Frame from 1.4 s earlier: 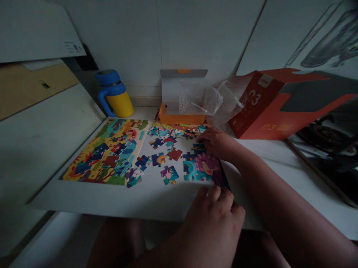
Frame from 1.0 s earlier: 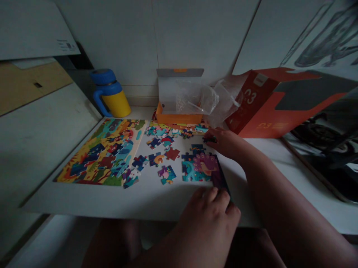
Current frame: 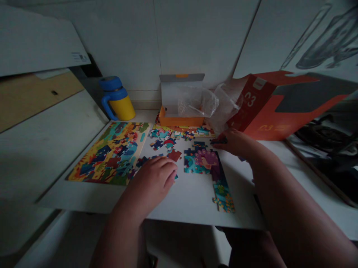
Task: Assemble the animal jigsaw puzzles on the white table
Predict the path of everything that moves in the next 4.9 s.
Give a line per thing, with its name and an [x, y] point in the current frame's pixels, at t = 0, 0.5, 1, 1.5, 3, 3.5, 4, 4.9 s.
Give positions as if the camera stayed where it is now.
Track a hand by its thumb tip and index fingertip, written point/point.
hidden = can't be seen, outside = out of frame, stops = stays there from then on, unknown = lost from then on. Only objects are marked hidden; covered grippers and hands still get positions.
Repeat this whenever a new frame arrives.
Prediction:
dark navy puzzle piece: [219, 140] [215, 141] [210, 144] stops
left hand: [175, 174]/[180, 175] [172, 167]/[173, 170] [169, 168]/[170, 171] [129, 171]/[125, 169] [170, 188]/[171, 185] unknown
right hand: [215, 145]/[219, 148] [210, 140]/[217, 142] [214, 133]/[218, 137] [213, 131]/[219, 137] [211, 134]/[218, 140] [210, 134]/[215, 139] stops

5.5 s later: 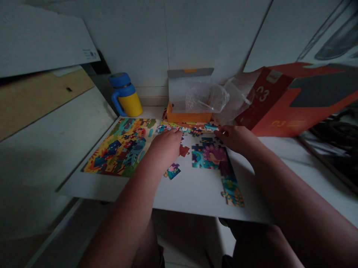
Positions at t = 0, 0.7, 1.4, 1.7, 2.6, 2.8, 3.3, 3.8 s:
white and teal puzzle piece: [185, 130] [183, 130] [208, 168] [216, 189] [219, 193] [217, 195] [218, 198] [219, 199]
left hand: [175, 141]/[181, 140] [184, 136]/[184, 126] [219, 167]/[209, 159] [226, 191]/[228, 189] [222, 189]/[219, 185] [223, 192]/[220, 187] [226, 198]/[224, 192] [224, 197]/[229, 202]

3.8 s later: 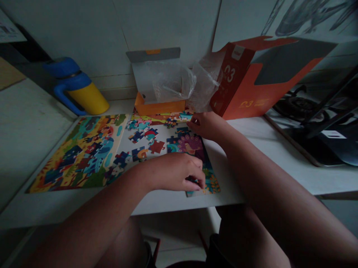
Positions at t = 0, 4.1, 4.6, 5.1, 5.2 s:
white and teal puzzle piece: [194, 192] [187, 187] stops
purple rabbit-head puzzle piece: [112, 173] [112, 176] [108, 171] [173, 188] [175, 188]
left hand: [198, 189]/[203, 192] [113, 181]/[109, 173] [115, 173]/[109, 175] [172, 186]/[173, 184] [173, 184]/[174, 182]
right hand: [189, 123]/[192, 126] [160, 227]/[157, 227] [179, 244]/[177, 232] [207, 162]/[216, 169] [206, 163]/[215, 169]

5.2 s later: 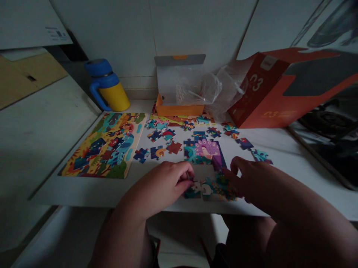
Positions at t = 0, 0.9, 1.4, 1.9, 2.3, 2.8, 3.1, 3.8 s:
left hand: [191, 185]/[193, 183] [197, 187]/[192, 182] [203, 191]/[200, 184] [160, 143]/[162, 146] [149, 129]/[159, 122] [154, 125]/[152, 122] [156, 123]/[155, 120] [153, 125]/[154, 119]

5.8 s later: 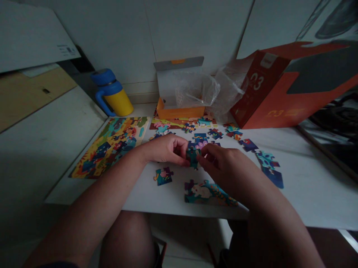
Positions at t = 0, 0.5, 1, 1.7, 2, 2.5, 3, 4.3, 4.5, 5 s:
light teal puzzle piece: [163, 129] [163, 129] [163, 129] [162, 128] [170, 126] [189, 167] [192, 173] stops
left hand: [190, 167]/[181, 159] [177, 150]/[174, 149] [160, 130]/[161, 131] [164, 133]/[160, 128] [169, 127]/[167, 123] [191, 164]/[193, 159] [192, 166]/[195, 164] [185, 164]/[185, 161] [185, 165]/[185, 163] [188, 164]/[187, 162]
right hand: [201, 158]/[203, 162] [206, 157]/[210, 168] [206, 156]/[210, 169] [206, 155]/[209, 165] [206, 154]/[209, 164] [207, 154]/[210, 162] stops

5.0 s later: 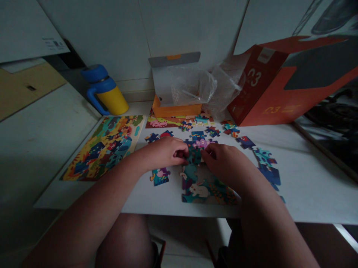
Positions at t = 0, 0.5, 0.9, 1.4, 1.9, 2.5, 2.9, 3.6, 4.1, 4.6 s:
teal spotted puzzle piece: [195, 156] [195, 155] [196, 155] [196, 155] [196, 155] [198, 154] [198, 155] [198, 154] [190, 150] [175, 177]
left hand: [185, 163]/[184, 161] [185, 162]/[185, 162] [186, 163]/[187, 163] [189, 168]/[187, 165] [189, 168]/[185, 165] [192, 186]/[191, 171] [191, 182]/[189, 164] [189, 178]/[186, 167] [191, 157]/[190, 152] [178, 173]/[178, 171]
right hand: [204, 152]/[207, 159] [204, 152]/[207, 159] [204, 152]/[206, 159] [204, 152]/[207, 159] [204, 152]/[207, 159] [206, 149]/[209, 157] [206, 149]/[209, 157] [206, 149]/[208, 157] [195, 157]/[199, 166] [191, 163]/[197, 171]

